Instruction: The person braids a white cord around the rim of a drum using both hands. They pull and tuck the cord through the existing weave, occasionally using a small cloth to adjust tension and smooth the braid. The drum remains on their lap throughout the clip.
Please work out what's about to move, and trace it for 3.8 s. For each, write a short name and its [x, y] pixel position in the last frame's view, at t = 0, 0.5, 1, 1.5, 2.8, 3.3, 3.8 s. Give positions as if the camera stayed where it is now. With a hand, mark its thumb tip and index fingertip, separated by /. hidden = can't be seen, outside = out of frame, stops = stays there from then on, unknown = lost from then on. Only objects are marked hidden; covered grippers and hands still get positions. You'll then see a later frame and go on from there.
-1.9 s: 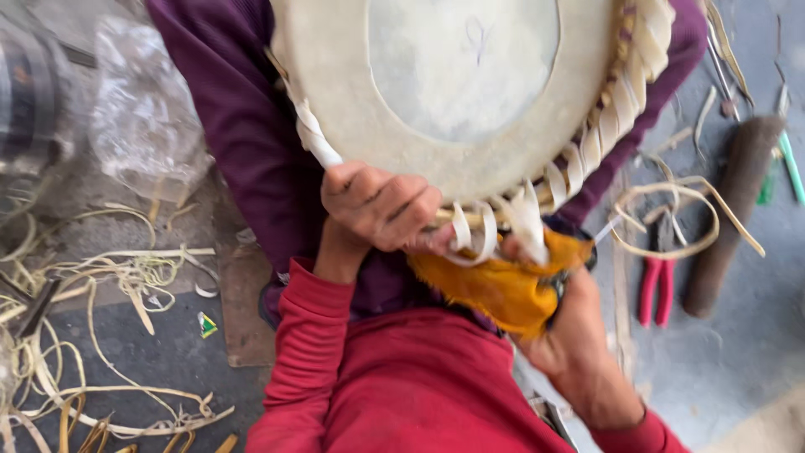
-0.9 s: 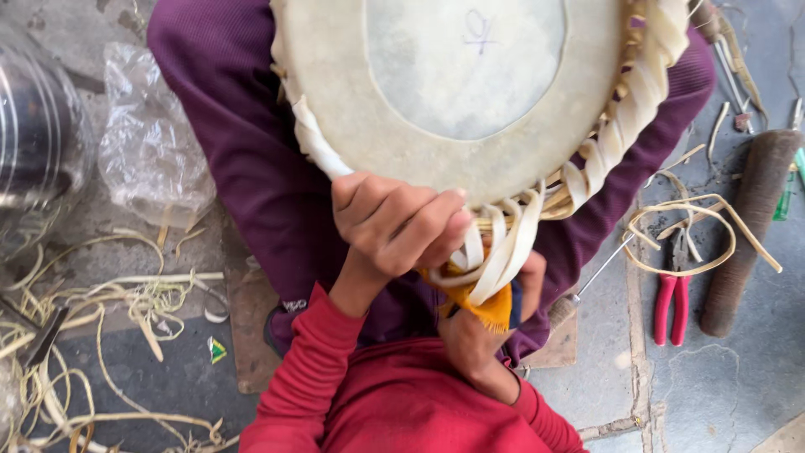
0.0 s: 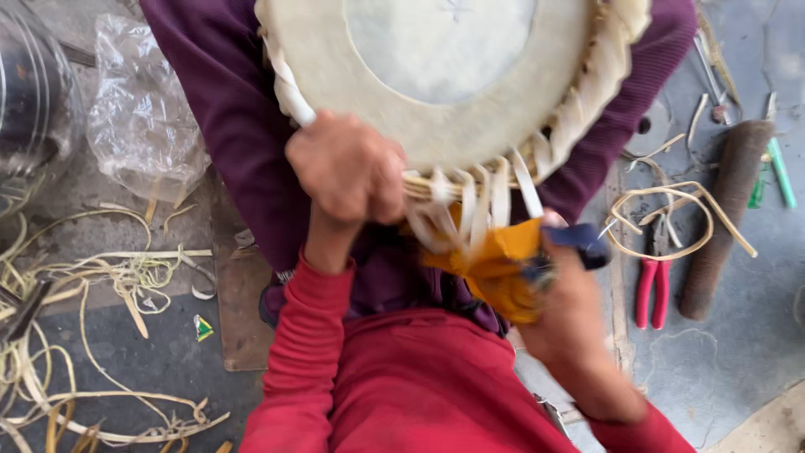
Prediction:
drum with pale hide head: [440, 35] [444, 42] [448, 17] [458, 39] [398, 35] [431, 31] [418, 41]
white rawhide cord: [501, 208] [493, 209] [485, 214] [519, 218] [512, 174] [525, 145] [500, 168]
yellow and navy cloth bunch: [516, 264] [486, 230] [485, 237] [564, 287] [521, 237] [534, 212] [519, 211]
left hand: [392, 158]/[391, 165] [412, 195]/[411, 199] [418, 174]/[412, 152] [433, 214]/[422, 178] [395, 195]/[390, 179] [428, 149]/[436, 140] [419, 168]/[416, 153]
right hand: [492, 272]/[524, 216] [537, 203]/[548, 185] [522, 192]/[513, 216] [619, 227]/[607, 262] [506, 209]/[504, 201] [520, 185]/[520, 181] [503, 194]/[502, 182]

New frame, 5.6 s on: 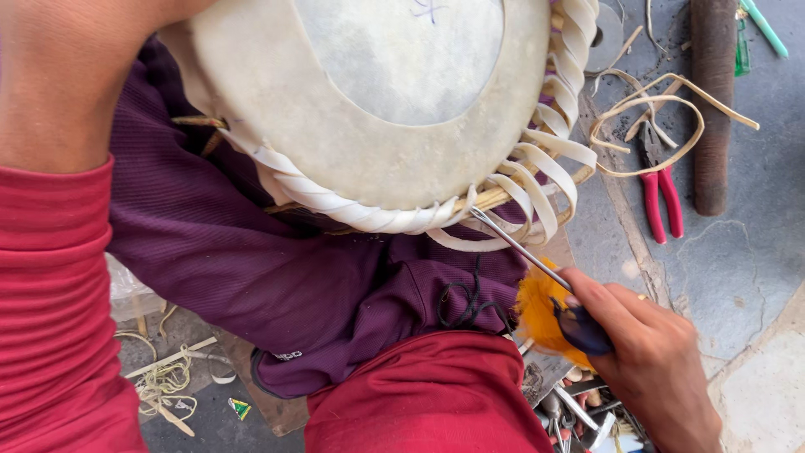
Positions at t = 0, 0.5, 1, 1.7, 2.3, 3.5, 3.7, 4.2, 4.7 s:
drum with pale hide head: hidden hidden [384, 26] [378, 45] [322, 19] [256, 31] [259, 54] [347, 111] [286, 123]
white rawhide cord: [535, 195] [535, 195] [535, 195] [535, 195] [484, 192] [463, 204] [460, 217] [493, 234] [422, 241]
yellow and navy cloth bunch: [560, 317] [494, 283] [460, 301] [435, 312] [533, 285] [481, 276] [481, 279] [499, 294] [449, 292]
metal awl with wooden handle: [541, 267] [486, 252] [480, 207] [393, 158] hidden hidden hidden hidden hidden
right hand: [568, 319]/[569, 274] [491, 274]/[500, 261] [479, 248]/[474, 247] [438, 285]/[428, 248] [510, 230]/[522, 207] [487, 245]/[494, 234] [479, 233]/[480, 223] [523, 259]/[508, 251] [433, 305]/[415, 293]

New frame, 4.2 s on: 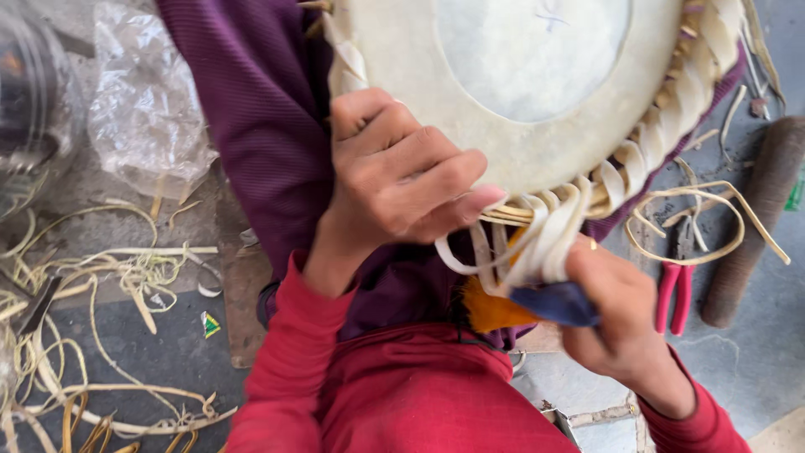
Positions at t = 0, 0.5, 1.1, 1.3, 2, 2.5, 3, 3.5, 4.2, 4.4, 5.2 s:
drum with pale hide head: [528, 48] [452, 45] [453, 50] [448, 56] [448, 40] [461, 33] [466, 21] outside outside outside [541, 1]
white rawhide cord: [538, 245] [471, 226] [477, 233] [477, 237] [498, 238] [518, 237] [529, 227] [558, 159] [500, 186] [448, 167] [545, 213]
yellow and navy cloth bunch: [522, 302] [483, 278] [480, 295] [480, 298] [503, 295] [518, 307] [527, 304] [536, 263] [522, 236] [422, 231] [492, 279]
left hand: [491, 184]/[470, 168] [443, 200]/[442, 192] [414, 216]/[420, 200] [406, 210]/[422, 202] [407, 204]/[404, 199] [429, 208]/[417, 194] [428, 194]/[428, 188] [466, 173]/[444, 156] [467, 245]/[438, 238] [278, 160]/[378, 160] [391, 125]/[415, 143]
right hand: [559, 278]/[547, 266] [461, 286]/[453, 266] [476, 270]/[475, 269] [495, 270]/[487, 265] [527, 276]/[514, 250] [562, 286]/[553, 295] [585, 275]/[564, 275] [643, 238]/[626, 216] [414, 206]/[417, 176] [392, 189]/[395, 172] [542, 236]/[534, 280]

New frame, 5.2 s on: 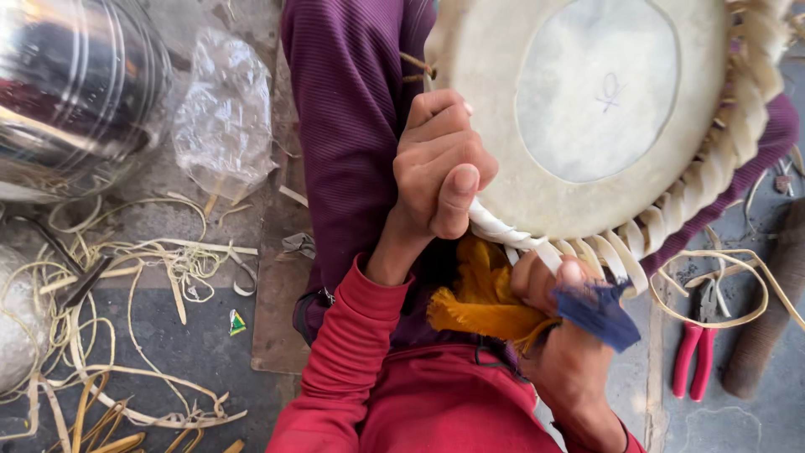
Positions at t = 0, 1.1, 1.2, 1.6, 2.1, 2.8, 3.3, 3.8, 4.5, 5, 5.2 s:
drum with pale hide head: [595, 91] [569, 75] [569, 64] [569, 64] [577, 43] [576, 52] [568, 74] [573, 69] [567, 65] stops
white rawhide cord: [572, 258] [531, 301] [493, 278] [537, 279] [480, 237] [554, 269] [537, 277] [573, 277] [575, 279] [575, 281] [584, 278]
yellow and navy cloth bunch: [522, 308] [488, 337] [465, 335] [433, 243] [418, 277] [492, 317] [520, 323] [605, 292] [603, 291] [601, 295] [614, 282]
left hand: [467, 165]/[474, 182] [482, 271]/[482, 255] [473, 305]/[466, 283] [497, 320]/[500, 322] [424, 87]/[456, 111] [486, 224]/[482, 191] [526, 259]/[519, 242] [564, 241]/[553, 218] [566, 239]/[550, 223] [590, 248]/[554, 225] [585, 245]/[557, 229]
right hand: [573, 274]/[559, 315] [504, 316]/[509, 300] [463, 316]/[484, 286] [440, 280]/[459, 262] [437, 294]/[441, 268] [537, 347]/[532, 309] [520, 289]/[549, 274] [595, 263]/[643, 252] [574, 258]/[630, 245] [570, 264]/[602, 256] [583, 258]/[607, 238]

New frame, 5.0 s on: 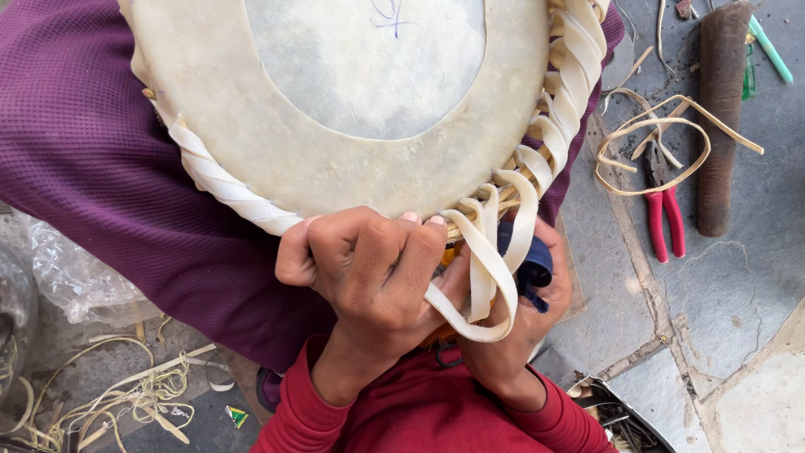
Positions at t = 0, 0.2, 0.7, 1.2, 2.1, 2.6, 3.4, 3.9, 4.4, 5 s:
drum with pale hide head: [365, 53] [366, 55] [362, 53] [367, 47] [377, 52] [388, 59] [420, 39] [372, 48] [367, 53] [370, 34]
white rawhide cord: [491, 271] [497, 263] [495, 261] [502, 262] [448, 274] [469, 269] [495, 250] [447, 262] [475, 268] [469, 270]
yellow and navy cloth bunch: [526, 262] [532, 242] [526, 240] [528, 264] [448, 322] [477, 338] [493, 302] [505, 308] [515, 257] [515, 254]
left hand: [485, 240]/[437, 235] [479, 236]/[443, 236] [474, 231]/[439, 238] [467, 233]/[440, 244] [427, 247]/[407, 242] [439, 250]/[402, 242] [446, 260]/[431, 251] [425, 249]/[412, 234] [439, 236]/[426, 230] [447, 245]/[432, 237]
right hand: [483, 246]/[512, 217] [491, 235]/[510, 195] [468, 221]/[504, 190] [461, 259]/[492, 217] [454, 256]/[424, 244] [497, 290]/[482, 291] [554, 267]/[528, 224] [544, 270]/[561, 244] [476, 252]/[516, 213] [486, 246]/[482, 234]

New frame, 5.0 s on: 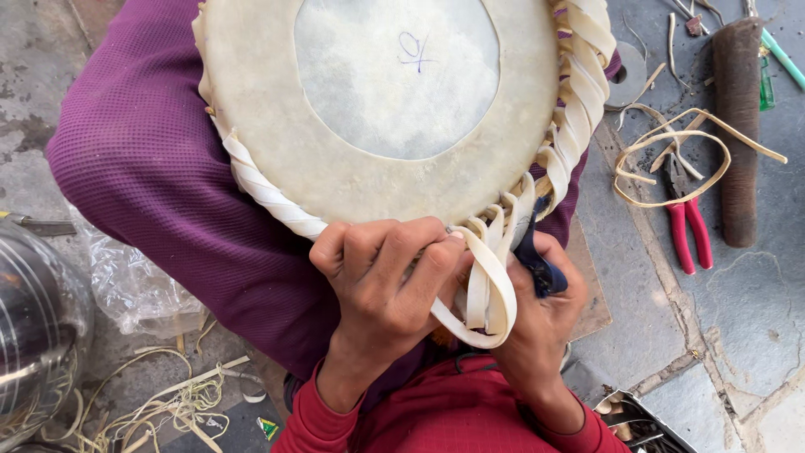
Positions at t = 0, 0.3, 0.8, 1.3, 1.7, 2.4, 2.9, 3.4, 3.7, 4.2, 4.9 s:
drum with pale hide head: [396, 69] [397, 69] [420, 83] [421, 87] [415, 58] [416, 73] [418, 74] [415, 92] [420, 87] stops
white rawhide cord: [491, 279] [482, 281] [466, 291] [476, 267] [484, 252] [509, 250] [496, 267] [528, 264] [528, 241] [460, 277] [455, 280]
yellow and navy cloth bunch: [535, 264] [527, 283] [496, 357] [533, 349] [489, 298] [544, 268] [531, 313] [625, 303] [617, 233] [571, 339] [409, 336]
left hand: [469, 255]/[455, 248] [455, 265]/[452, 245] [443, 263]/[426, 249] [403, 278]/[337, 261] [405, 247]/[389, 234] [425, 256]/[392, 238] [397, 238]/[376, 225] [432, 257]/[377, 233] [446, 255]/[398, 250] [438, 351]/[401, 319] [368, 321]/[376, 274]
right hand: [506, 257]/[501, 245] [477, 293]/[508, 249] [513, 316]/[509, 284] [568, 284]/[562, 254] [549, 241]/[545, 220] [594, 221]/[591, 208] [622, 265]/[571, 274] [684, 195]/[694, 260] [736, 151]/[695, 169] [637, 437]/[627, 450] [389, 330]/[376, 315]

